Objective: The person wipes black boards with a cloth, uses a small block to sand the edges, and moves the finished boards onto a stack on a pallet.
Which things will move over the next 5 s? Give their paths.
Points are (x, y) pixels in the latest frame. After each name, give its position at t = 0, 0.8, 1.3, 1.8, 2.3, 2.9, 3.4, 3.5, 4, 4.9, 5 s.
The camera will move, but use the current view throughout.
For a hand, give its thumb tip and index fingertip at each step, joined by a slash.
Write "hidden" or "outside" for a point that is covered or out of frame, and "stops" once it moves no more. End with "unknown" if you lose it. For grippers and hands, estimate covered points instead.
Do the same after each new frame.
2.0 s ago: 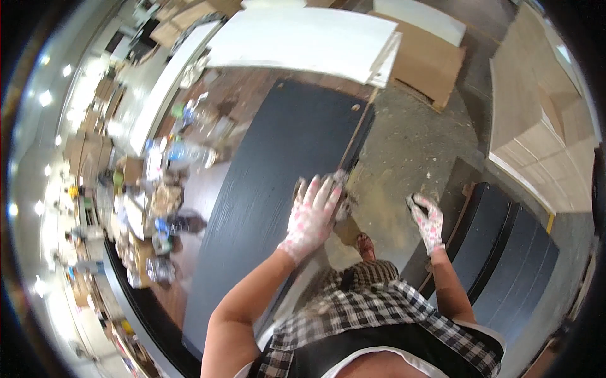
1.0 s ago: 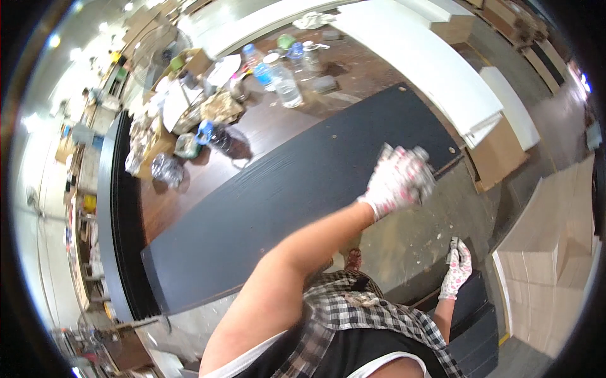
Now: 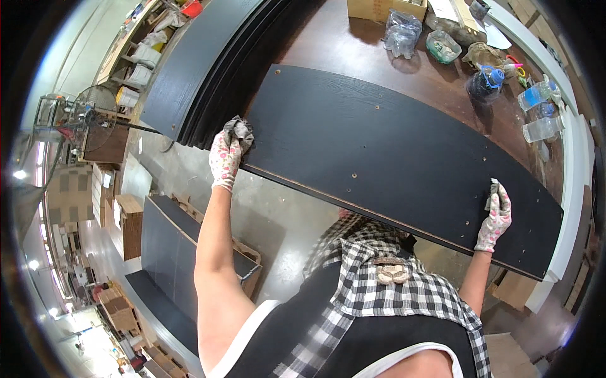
dirty grey cloth: (240, 132) (418, 129) (499, 184) (483, 153) (479, 150) (485, 148) (485, 146) (488, 150) (464, 133) (425, 123) (442, 148)
small dark sanding block: (491, 194) (495, 197) (508, 242) (495, 266) (491, 262) (498, 260) (532, 275) (540, 277) hidden hidden hidden
long black board: (398, 161) (398, 161) (398, 161) (398, 161) (398, 161) (398, 161) (398, 161) (398, 161) (401, 163) (397, 175) (400, 178)
left hand: (239, 132)/(242, 126) (411, 144)/(423, 120) (483, 203)/(502, 193) (477, 153)/(488, 139) (476, 146)/(483, 136) (484, 145)/(489, 139) (484, 144)/(490, 138) (485, 146)/(492, 139) (461, 140)/(470, 126) (427, 144)/(430, 121) (443, 175)/(450, 148)
right hand: (493, 196)/(499, 185) (499, 197)/(505, 188) (514, 245)/(516, 236) (499, 275)/(502, 258) (492, 267)/(498, 256) (499, 265)/(504, 256) (533, 278)/(537, 272) (545, 276)/(547, 274) (543, 252)/(552, 252) (546, 250)/(552, 254) (546, 256)/(552, 259)

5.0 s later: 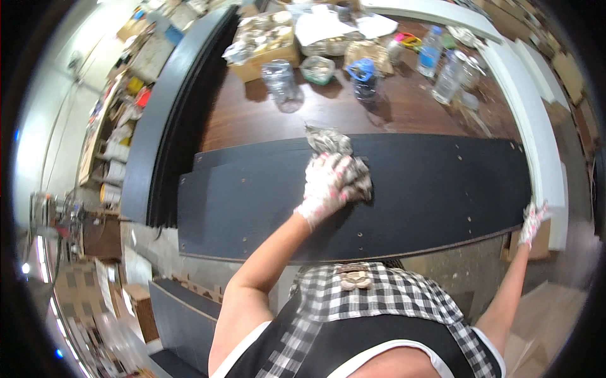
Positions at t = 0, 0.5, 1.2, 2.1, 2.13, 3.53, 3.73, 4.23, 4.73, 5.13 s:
dirty grey cloth: (345, 166) (427, 214) hidden (433, 124) (426, 119) (184, 186) (343, 209) (412, 176) (476, 157) (530, 196)
small dark sanding block: hidden (532, 217) (541, 262) (492, 274) (489, 259) (484, 206) (481, 205) (490, 255) (497, 284) (486, 311)
long black board: (355, 203) (369, 201) (416, 137) (384, 190) (376, 183) (370, 173) stops
left hand: (357, 190)/(353, 162) (409, 253)/(429, 238) (423, 90)/(439, 76) (423, 123)/(429, 113) (424, 125)/(430, 112) (195, 186)/(190, 184) (317, 249)/(336, 216) (401, 199)/(410, 184) (469, 170)/(477, 154) (526, 211)/(534, 201)
right hand: (533, 201)/(543, 199) (536, 215)/(548, 212) (545, 268)/(553, 266) (496, 274)/(505, 271) (495, 264)/(505, 260) (487, 201)/(495, 192) (487, 201)/(494, 192) (494, 258)/(503, 249) (501, 287)/(509, 281) (489, 315)/(496, 311)

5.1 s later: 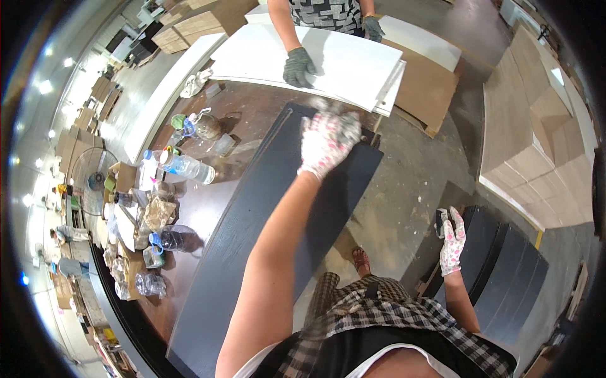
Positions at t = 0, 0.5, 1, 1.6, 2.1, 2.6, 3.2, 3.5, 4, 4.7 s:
dirty grey cloth: (341, 121) (316, 278) (308, 276) (307, 285) (311, 279) (306, 283) (286, 308) (273, 334) (273, 355) (210, 373)
small dark sanding block: (440, 223) (397, 180) (397, 150) (294, 108) (401, 154) (358, 200) (366, 193) (293, 300) (274, 315) (272, 308)
left hand: (354, 135)/(351, 116) (309, 310)/(318, 285) (305, 314)/(304, 293) (306, 316)/(304, 301) (310, 318)/(306, 297) (303, 318)/(301, 294) (291, 313)/(286, 304) (279, 341)/(270, 327) (280, 358)/(277, 349) (200, 375)/(193, 373)
right hand: (447, 222)/(451, 209) (393, 183)/(398, 170) (394, 153)/(393, 143) (288, 111)/(293, 106) (399, 159)/(397, 149) (362, 213)/(359, 196) (360, 202)/(360, 189) (299, 304)/(292, 295) (281, 321)/(275, 314) (275, 309)/(266, 305)

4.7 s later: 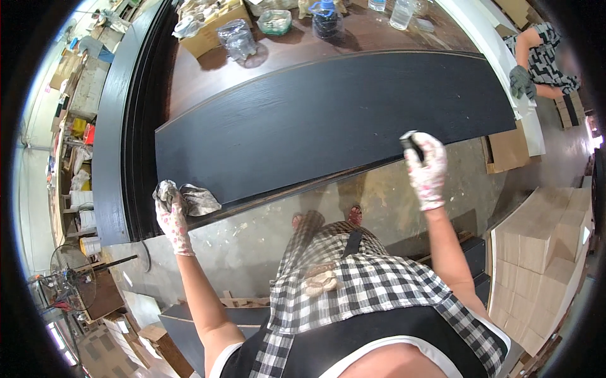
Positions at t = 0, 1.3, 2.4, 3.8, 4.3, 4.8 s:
dirty grey cloth: (189, 198) (239, 248) (252, 244) (360, 151) (453, 142) (508, 126)
small dark sanding block: (412, 146) (286, 197) (274, 198) (500, 141) (505, 176) (496, 217)
left hand: (175, 193)/(165, 186) (241, 259)/(239, 243) (253, 255)/(255, 235) (353, 156)/(350, 123) (447, 154)/(457, 122) (510, 134)/(515, 123)
right hand: (408, 151)/(412, 138) (292, 207)/(280, 193) (279, 208)/(273, 200) (497, 142)/(502, 135) (503, 173)/(505, 173) (494, 216)/(498, 213)

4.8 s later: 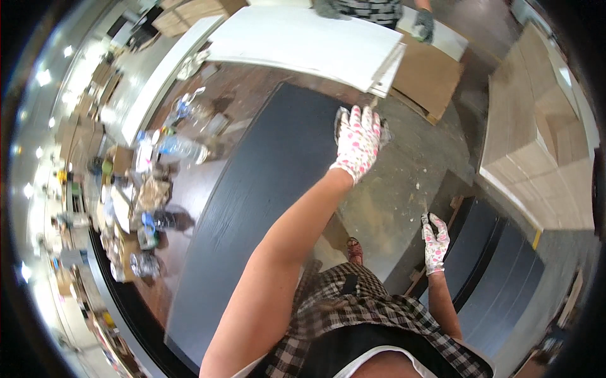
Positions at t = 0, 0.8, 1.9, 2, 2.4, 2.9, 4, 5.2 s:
dirty grey cloth: (365, 128) (225, 341) (199, 365) (199, 352) (206, 340) (210, 343) (211, 315) (217, 297)
small dark sanding block: (427, 225) (208, 264) (166, 320) (164, 322) (176, 289) (176, 306) (210, 198) (276, 95)
left hand: (373, 136)/(372, 112) (232, 342)/(219, 339) (202, 362)/(194, 361) (206, 353)/(193, 351) (217, 346)/(198, 340) (218, 347)/(201, 339) (217, 322)/(196, 310) (219, 295)/(208, 290)
right hand: (424, 225)/(429, 218) (215, 265)/(204, 262) (167, 323)/(165, 319) (166, 324)/(162, 321) (180, 290)/(173, 288) (179, 306)/(173, 303) (208, 202)/(210, 196) (272, 96)/(277, 91)

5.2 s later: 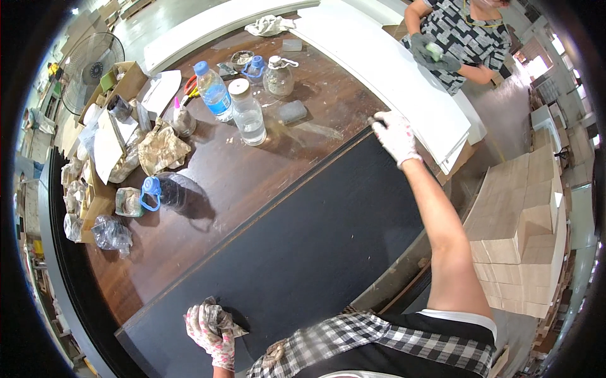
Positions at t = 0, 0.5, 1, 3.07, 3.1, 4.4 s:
dirty grey cloth: (220, 319) (219, 319) (220, 320) (180, 348) (180, 348) (228, 236)
small dark sanding block: (376, 123) (340, 143) (393, 120) (125, 330) (126, 330) (352, 218)
left hand: (222, 317)/(207, 308) (223, 317)/(203, 308) (221, 317)/(205, 307) (188, 354)/(165, 338) (188, 353)/(165, 338) (224, 236)/(217, 230)
right hand: (373, 122)/(377, 119) (338, 147)/(339, 139) (393, 122)/(395, 116) (127, 330)/(123, 326) (126, 330)/(122, 326) (352, 221)/(354, 212)

